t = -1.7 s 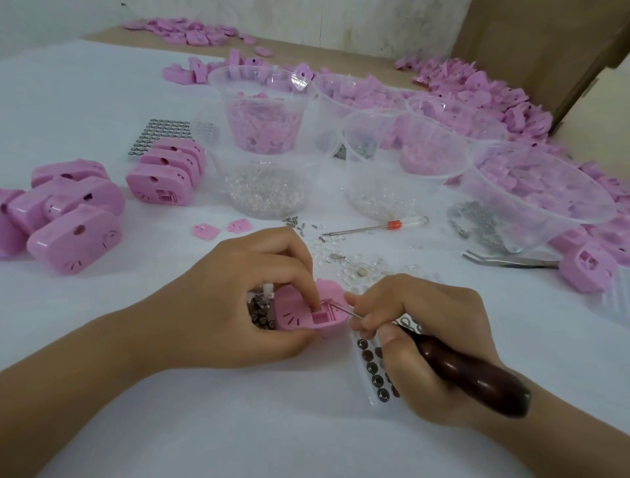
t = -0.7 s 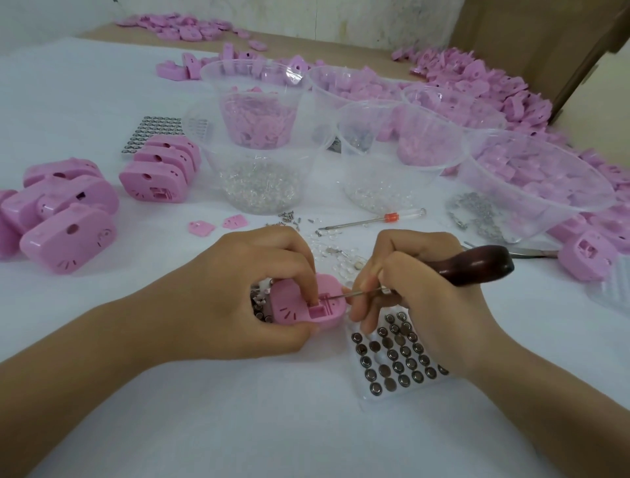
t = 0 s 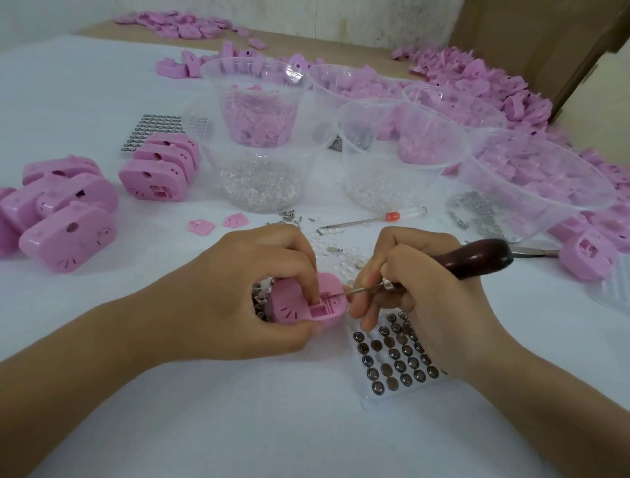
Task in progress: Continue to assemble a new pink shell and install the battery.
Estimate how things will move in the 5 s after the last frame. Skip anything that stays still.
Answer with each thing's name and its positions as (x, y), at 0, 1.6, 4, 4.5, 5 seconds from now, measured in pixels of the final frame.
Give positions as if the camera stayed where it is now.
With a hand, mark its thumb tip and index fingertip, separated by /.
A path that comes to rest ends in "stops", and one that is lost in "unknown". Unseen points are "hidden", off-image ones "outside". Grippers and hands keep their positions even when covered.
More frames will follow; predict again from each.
awl with dark wooden handle: (438, 269) (407, 283) (429, 280) stops
right hand: (379, 276)/(377, 297) (325, 291)/(338, 278) (371, 285)/(361, 293) unknown

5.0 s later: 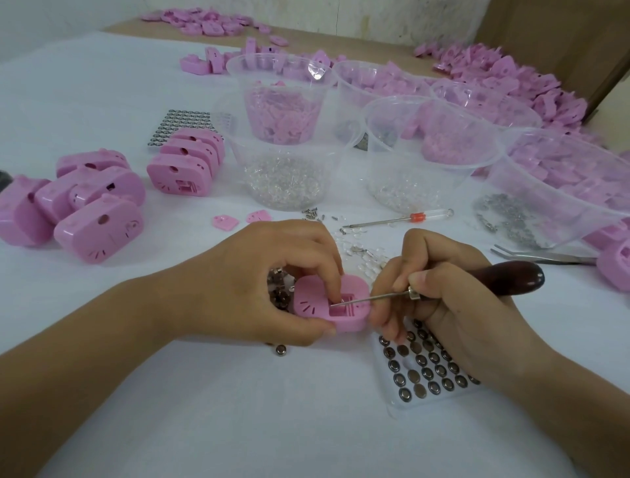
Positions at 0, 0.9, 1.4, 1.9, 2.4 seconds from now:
right hand: (398, 294)/(386, 299) (395, 293)/(392, 302) (409, 296)/(417, 304) (405, 292)/(413, 301) (406, 301)/(411, 309)

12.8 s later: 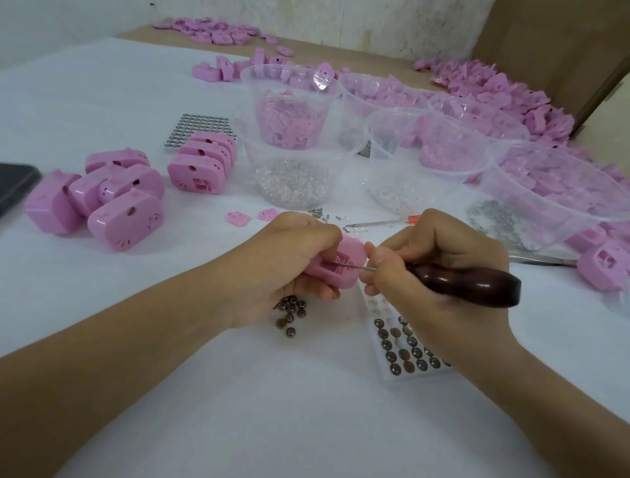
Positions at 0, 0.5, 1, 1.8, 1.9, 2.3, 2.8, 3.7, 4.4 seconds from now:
pink plastic toy shell: (337, 261) (336, 259) (336, 260) (294, 199) (285, 191) (281, 189) (267, 178) (294, 185) (301, 196)
awl with dark wooden handle: hidden hidden (444, 274) (475, 222) (424, 225) (331, 257) (336, 266) (414, 210) (403, 225)
left hand: (330, 254)/(341, 261) (330, 253)/(348, 257) (331, 251)/(346, 259) (295, 200)/(304, 186) (288, 193)/(295, 176) (284, 187)/(296, 167) (274, 178)/(275, 158) (340, 234)/(306, 158) (336, 227)/(308, 168)

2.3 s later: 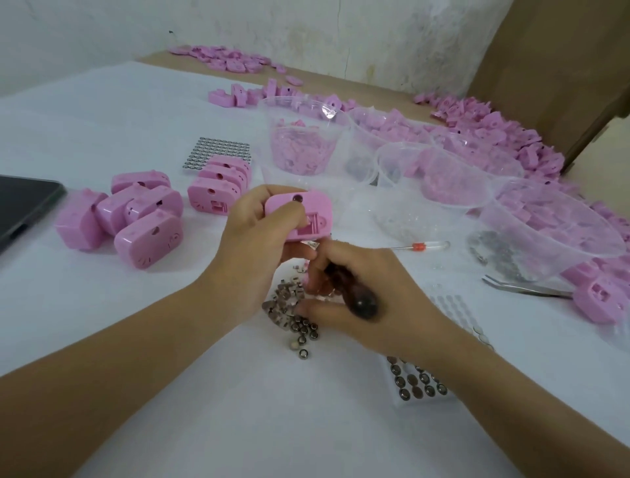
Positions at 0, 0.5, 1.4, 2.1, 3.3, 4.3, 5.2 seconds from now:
pink plastic toy shell: (299, 216) (287, 207) (314, 215) (319, 224) (334, 235) (299, 209) (307, 217)
awl with dark wooden handle: (345, 283) (348, 291) (425, 243) (415, 256) (391, 265) (344, 275) (414, 240)
left hand: (302, 215)/(315, 197) (294, 206)/(296, 188) (356, 262)/(325, 190) (351, 255)/(326, 199) (363, 251)/(350, 207) (320, 204)/(315, 188) (334, 214)/(319, 192)
right hand: (298, 307)/(313, 289) (307, 310)/(315, 294) (358, 249)/(381, 235) (366, 250)/(376, 244) (359, 251)/(366, 247) (325, 277)/(321, 268) (371, 232)/(386, 228)

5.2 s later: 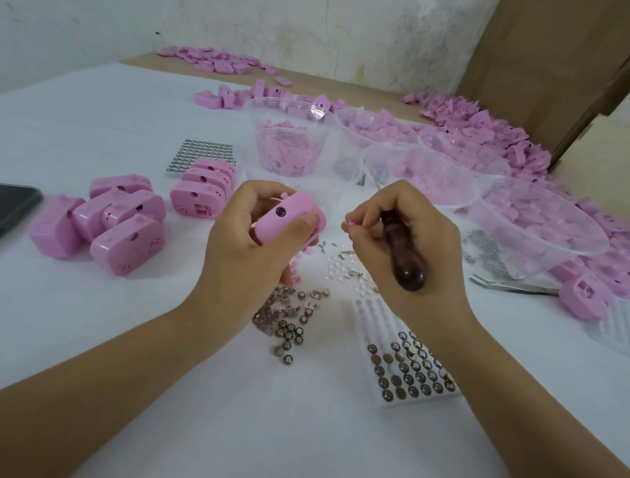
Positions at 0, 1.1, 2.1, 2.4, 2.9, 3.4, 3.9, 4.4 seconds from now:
pink plastic toy shell: (289, 220) (309, 241) (310, 245) (286, 222) (282, 222) (301, 228) (310, 232) (294, 219)
awl with dark wooden handle: (398, 241) (389, 255) (380, 262) (403, 250) (358, 286) (402, 262) (378, 269) (417, 249)
tiny pink plastic piece: (350, 225) (329, 230) (327, 236) hidden hidden hidden hidden hidden
silver button battery: (326, 293) (326, 293) (326, 293) (326, 293) (330, 266) (334, 235) (366, 279) (393, 317)
left hand: (316, 217)/(301, 194) (341, 253)/(329, 214) (340, 261)/(329, 220) (298, 232)/(303, 196) (287, 231)/(297, 197) (321, 253)/(314, 194) (332, 265)/(321, 197) (316, 252)/(300, 184)
right hand: (355, 234)/(368, 230) (340, 230)/(357, 232) (341, 248)/(346, 246) (341, 241)/(359, 239) (327, 290)/(332, 285) (341, 236)/(364, 237) (339, 251)/(343, 248) (363, 260)/(381, 261)

